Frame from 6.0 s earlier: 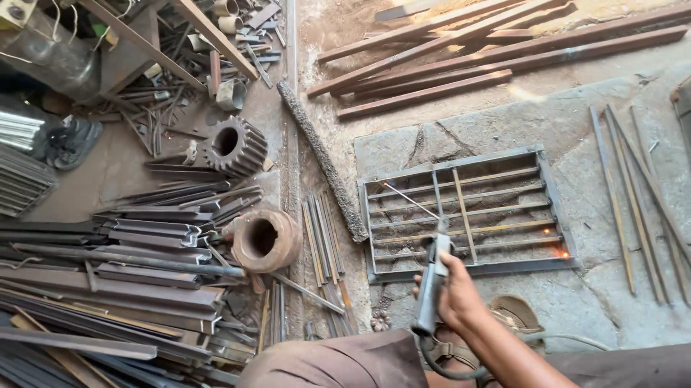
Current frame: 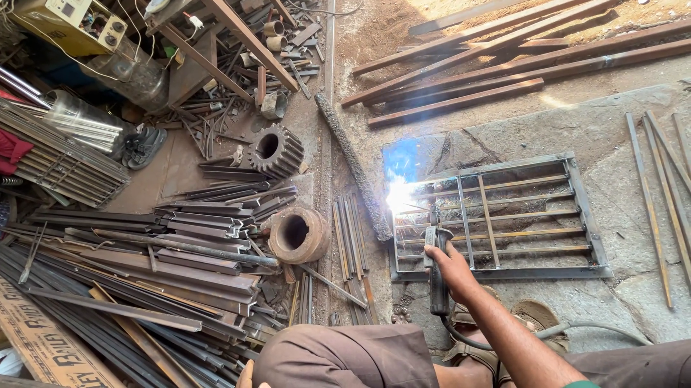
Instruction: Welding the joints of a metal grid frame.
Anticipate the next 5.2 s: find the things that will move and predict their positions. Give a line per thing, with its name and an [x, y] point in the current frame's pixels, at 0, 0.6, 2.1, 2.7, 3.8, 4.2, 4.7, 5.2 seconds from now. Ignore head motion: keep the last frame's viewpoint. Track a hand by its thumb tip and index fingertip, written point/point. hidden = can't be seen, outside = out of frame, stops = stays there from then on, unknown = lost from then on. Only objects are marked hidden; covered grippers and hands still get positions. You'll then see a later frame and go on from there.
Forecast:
welding electrode holder with rod: [438, 264] [437, 272] [433, 271] [434, 272] [438, 282] stops
right hand: [429, 248]/[429, 247] [419, 269]/[431, 260] [414, 270]/[435, 255] [415, 270]/[433, 256] [421, 281]/[442, 267] stops

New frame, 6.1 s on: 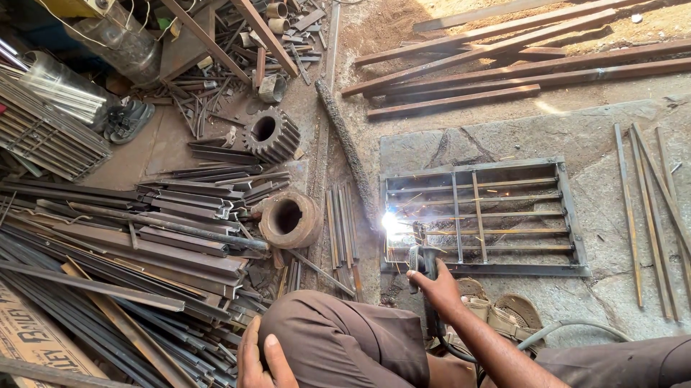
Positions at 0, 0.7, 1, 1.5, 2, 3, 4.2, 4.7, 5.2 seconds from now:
welding electrode holder with rod: [428, 276] [430, 276] [426, 285] [424, 284] [424, 284] [423, 284] [427, 284] [427, 294] [424, 294]
right hand: [410, 276]/[435, 262] [413, 275]/[424, 267] [411, 287]/[439, 268] [407, 286]/[432, 268] [407, 287]/[429, 270] [406, 287]/[428, 270] [410, 285]/[426, 270] [412, 301]/[436, 280] [408, 301]/[437, 278]

